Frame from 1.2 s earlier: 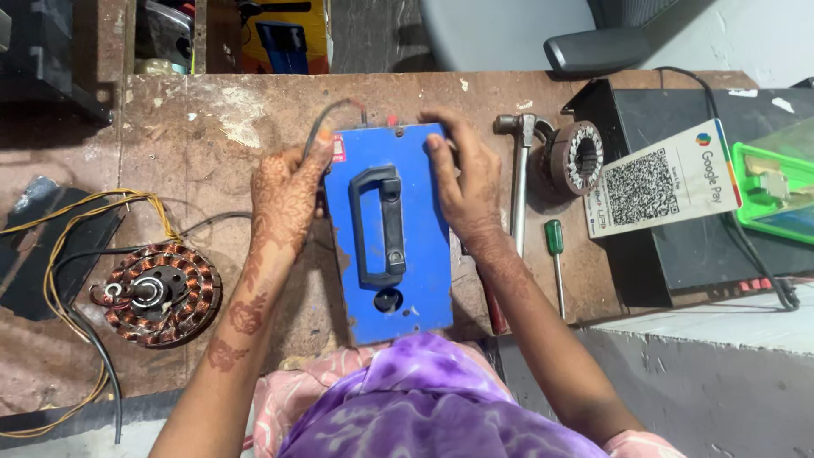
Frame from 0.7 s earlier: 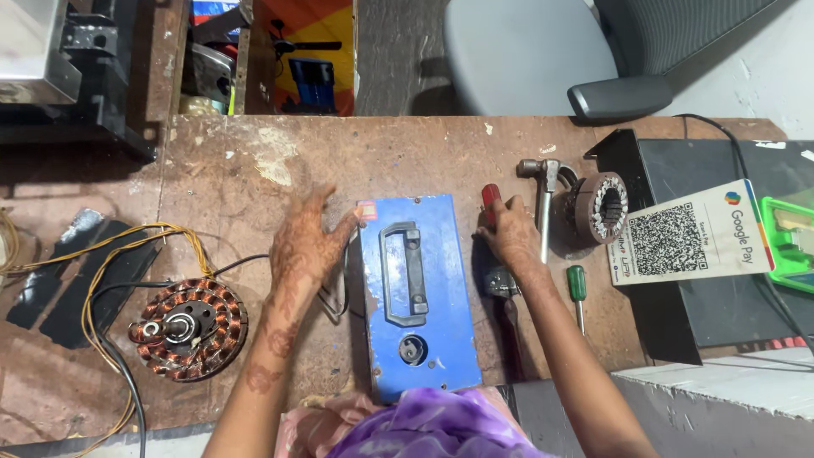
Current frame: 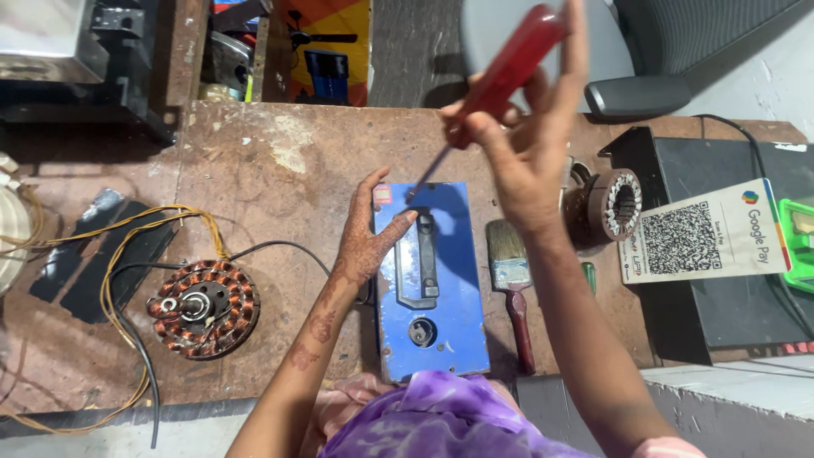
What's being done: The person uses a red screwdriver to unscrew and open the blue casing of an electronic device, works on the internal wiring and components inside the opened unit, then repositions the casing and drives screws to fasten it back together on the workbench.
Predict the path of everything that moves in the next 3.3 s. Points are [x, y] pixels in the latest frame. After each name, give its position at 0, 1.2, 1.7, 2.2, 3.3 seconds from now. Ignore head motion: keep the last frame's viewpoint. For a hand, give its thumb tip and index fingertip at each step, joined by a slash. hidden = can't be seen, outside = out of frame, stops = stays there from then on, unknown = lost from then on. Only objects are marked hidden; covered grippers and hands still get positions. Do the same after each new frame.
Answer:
red-handled screwdriver: [483, 104] [414, 140] [423, 137] [427, 148] [402, 108]
left hand: [415, 218]/[386, 168] [415, 208]/[392, 168] [384, 205]/[384, 183] [387, 197]/[394, 176] [389, 181]/[385, 170]
right hand: [469, 114]/[586, 29] [411, 157]/[466, 74] [431, 162]/[423, 115] [435, 86]/[435, 89] [392, 49]/[403, 21]

